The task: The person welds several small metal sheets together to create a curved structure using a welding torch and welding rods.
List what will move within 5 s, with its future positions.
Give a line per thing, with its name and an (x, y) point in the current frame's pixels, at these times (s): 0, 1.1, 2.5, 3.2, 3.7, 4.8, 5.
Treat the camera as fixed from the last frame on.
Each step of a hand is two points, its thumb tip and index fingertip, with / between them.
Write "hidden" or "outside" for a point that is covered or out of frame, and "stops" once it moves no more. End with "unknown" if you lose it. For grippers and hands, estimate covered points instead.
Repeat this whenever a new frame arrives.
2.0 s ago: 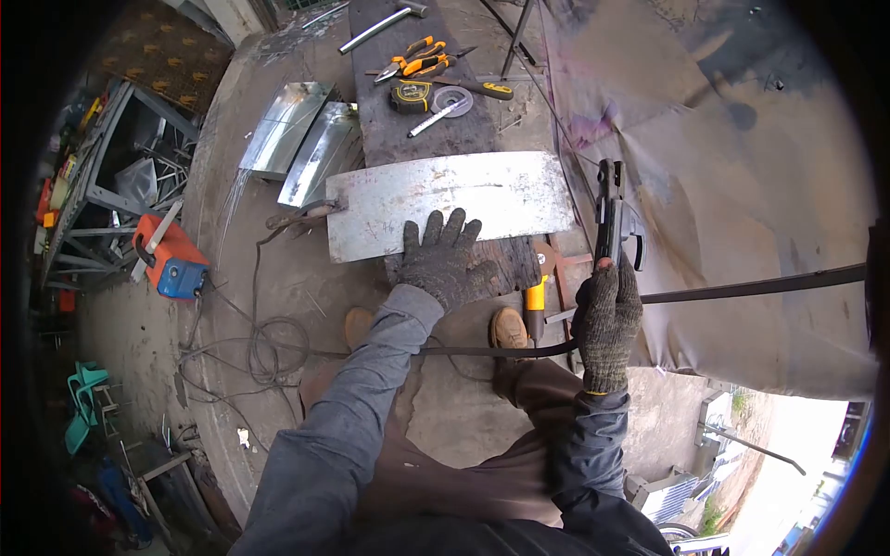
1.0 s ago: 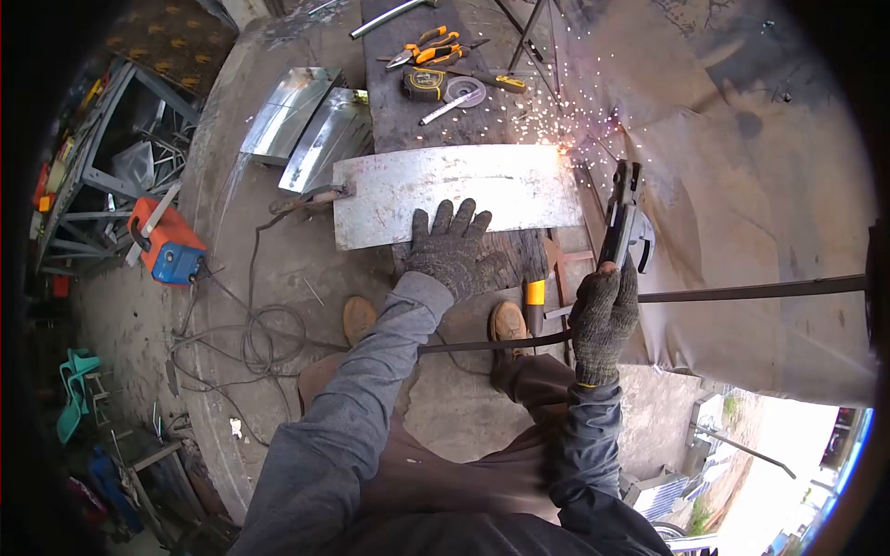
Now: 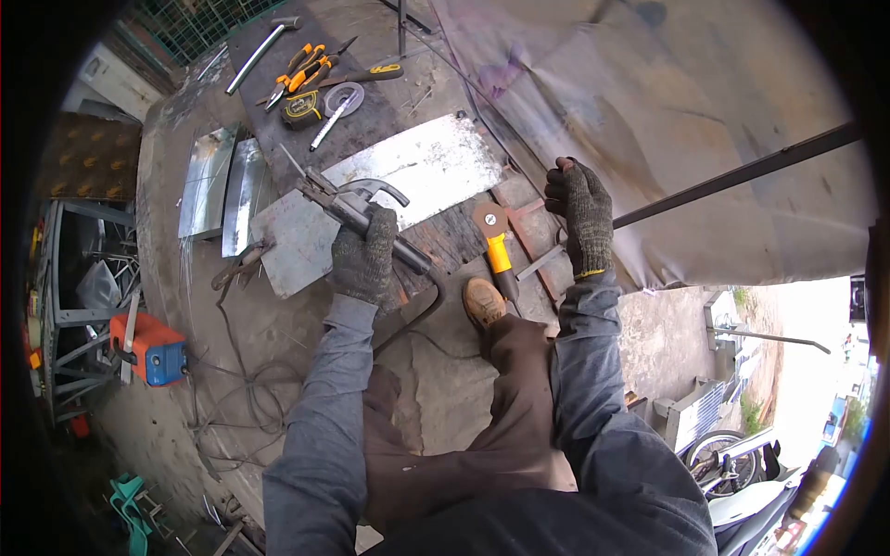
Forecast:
black electrode holder with welding rod: (355, 215) (363, 219) (391, 203) (318, 160) (365, 138) (370, 129) (373, 128)
yellow and black angle grinder: (498, 254) (492, 248) hidden (507, 365) stops
left hand: (389, 214)/(383, 214) (410, 227)/(386, 216) (421, 220)/(400, 215) (307, 189)/(314, 187) (203, 202)/(202, 202) (265, 242)/(257, 241) (241, 222)/(242, 226)
right hand: (559, 175)/(551, 171) (482, 267)/(500, 266) (527, 292)/(523, 292) (335, 178)/(342, 171) (353, 153)/(358, 161) stops

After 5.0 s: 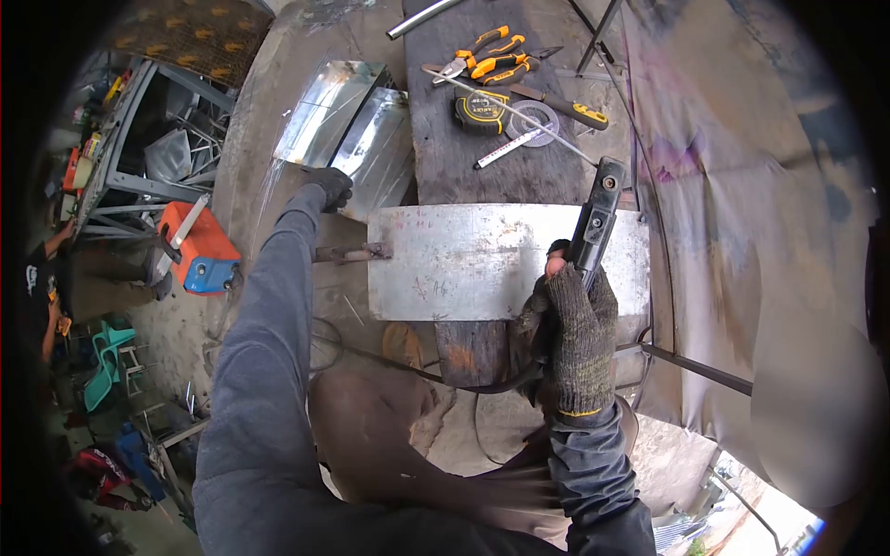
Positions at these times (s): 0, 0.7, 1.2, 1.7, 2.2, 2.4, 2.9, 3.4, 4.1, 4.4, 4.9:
black electrode holder with welding rod: (590, 239) (697, 304) (678, 301) (643, 297) (626, 284) (629, 274) (625, 268) (622, 270) (614, 254) (606, 226) (607, 219)
long thin metal rod: hidden (524, 262) (519, 275) (496, 275) (505, 248) (504, 230) (516, 206) (512, 204) (522, 210) stops
long thin metal rod: hidden (528, 274) (519, 287) (492, 309) (499, 298) stops
left hand: (352, 183)/(351, 186) (471, 293)/(473, 277) (486, 289)/(486, 273) (516, 339)/(523, 296) (537, 315)/(523, 255) (548, 300)/(527, 238) (561, 275)/(537, 211) (569, 273)/(545, 215) (338, 139)/(333, 132) (383, 179)/(368, 159) (392, 189)/(378, 172)
right hand: (558, 263)/(550, 263) (672, 313)/(653, 306) (661, 304)/(647, 297) (622, 303)/(610, 295) (599, 295)/(587, 303) (600, 290)/(590, 292) (591, 291)/(579, 281) (591, 293)/(580, 282) (584, 273)/(576, 271) (578, 248)/(575, 252) (579, 250)/(576, 258)

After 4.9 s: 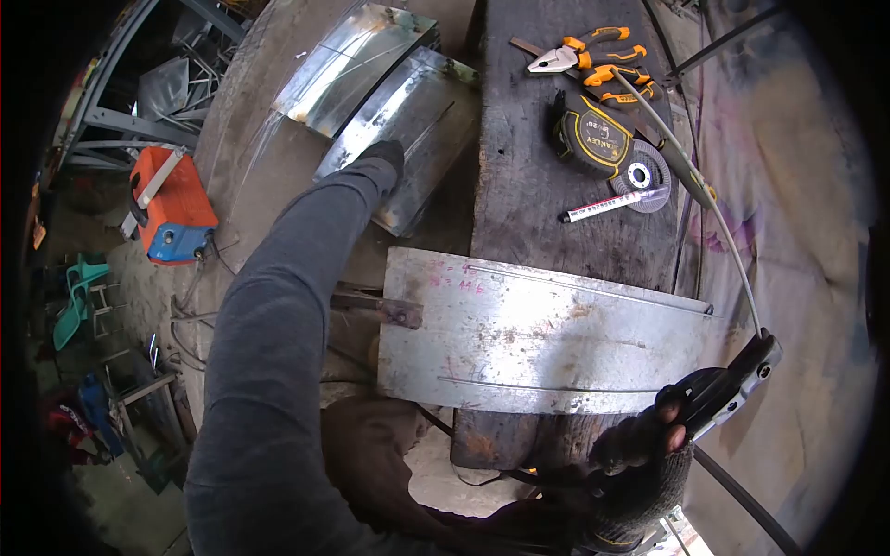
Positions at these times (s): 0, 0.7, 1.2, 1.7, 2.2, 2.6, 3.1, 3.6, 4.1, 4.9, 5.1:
black electrode holder with welding rod: (720, 396) (723, 397) (724, 399) (724, 399) (725, 421) (740, 484) (737, 476) (723, 466) (713, 475) (720, 469) (737, 487)
bunch of short metal rods: hidden hidden hidden (419, 152) (379, 101) (597, 415) (571, 414) (558, 432) (555, 463) (557, 375) (555, 354)
left hand: (415, 180)/(401, 153) (418, 189)/(406, 163) (430, 173)/(420, 150) (425, 179)/(416, 157) (349, 160)/(361, 151) (535, 407)/(532, 373) (548, 404)/(532, 376) (538, 410)/(515, 378) (448, 426)/(425, 409) (600, 439)/(610, 406) (642, 416)/(664, 381)
right hand: (683, 431)/(665, 413) (690, 431)/(668, 411) (689, 432)/(667, 415) (689, 432)/(667, 415) (693, 450)/(673, 421) (723, 488)/(714, 464) (717, 480)/(710, 467) (702, 471)/(694, 458) (684, 480)/(678, 467) (706, 471)/(692, 459) (731, 483)/(717, 472)

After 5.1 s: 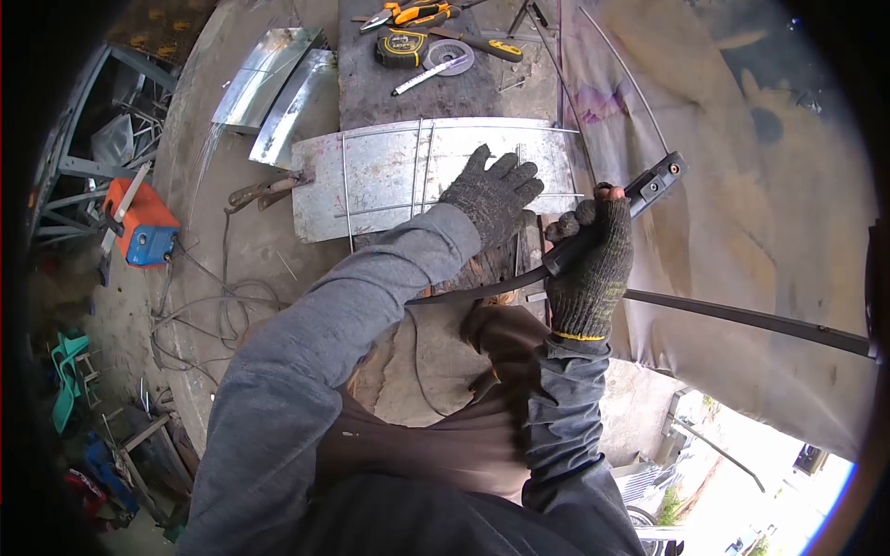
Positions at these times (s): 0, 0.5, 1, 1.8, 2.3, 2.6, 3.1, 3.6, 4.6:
black electrode holder with welding rod: (633, 199) (637, 191) (571, 167) (543, 165) (574, 173) (575, 169) (569, 169) (564, 168) (533, 169)
bunch of short metal rods: (419, 181) (417, 180) (417, 194) (423, 185) (425, 187) (423, 186) (426, 199) (424, 209) (430, 196)
left hand: (525, 215)/(535, 184) (464, 207)/(460, 169) (433, 213)/(422, 167) (472, 255)/(469, 210) (461, 254)/(461, 231) (452, 224)/(443, 194) (454, 228)/(449, 187) (419, 202)/(409, 169) (433, 239)/(420, 213)
right hand: (615, 191)/(596, 194) (617, 190)/(598, 191) (548, 168)/(537, 183) (523, 168)/(516, 190) (543, 185)/(529, 191) (547, 180)/(531, 189) (547, 179)/(530, 183) (542, 179)/(527, 182) (512, 175)/(505, 199)

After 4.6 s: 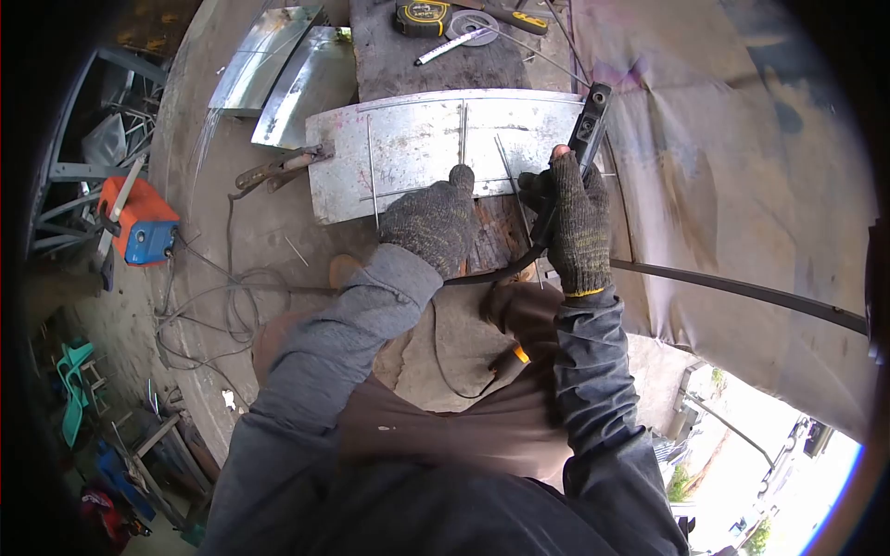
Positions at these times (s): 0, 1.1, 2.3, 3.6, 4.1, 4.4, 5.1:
black electrode holder with welding rod: (581, 143) (604, 172) (658, 193) (668, 177) (620, 154) (583, 154) (535, 150)
bunch of short metal rods: (463, 170) (516, 192) (537, 133) (506, 225) (492, 223) (477, 225) (477, 225)
left hand: (472, 215)/(454, 188) (510, 221)/(502, 198) (516, 181)/(514, 153) (481, 236)/(475, 212) (482, 235)/(475, 208) (428, 182)/(415, 167) (375, 165)/(354, 168)
right hand: (562, 148)/(550, 173) (590, 167)/(563, 183) (658, 191)/(628, 181) (664, 178)/(632, 170) (599, 158)/(567, 198) (551, 172)/(543, 200) (506, 178)/(512, 190)

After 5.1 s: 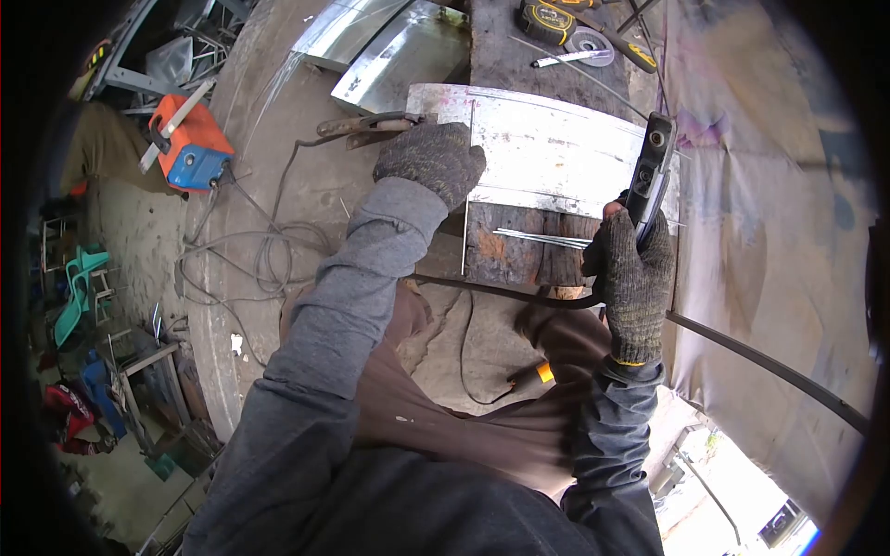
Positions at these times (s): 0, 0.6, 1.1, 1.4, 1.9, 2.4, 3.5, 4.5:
black electrode holder with welding rod: (645, 188) (639, 185) (639, 187) (638, 197) (617, 235) (635, 244) (597, 229) (602, 226)
right hand: (614, 206)/(612, 219) (607, 203)/(608, 213) (607, 210)/(609, 215) (607, 235)/(616, 218) (586, 271)/(606, 265) (605, 281)/(618, 276) (570, 265)/(592, 253) (577, 263)/(591, 256)

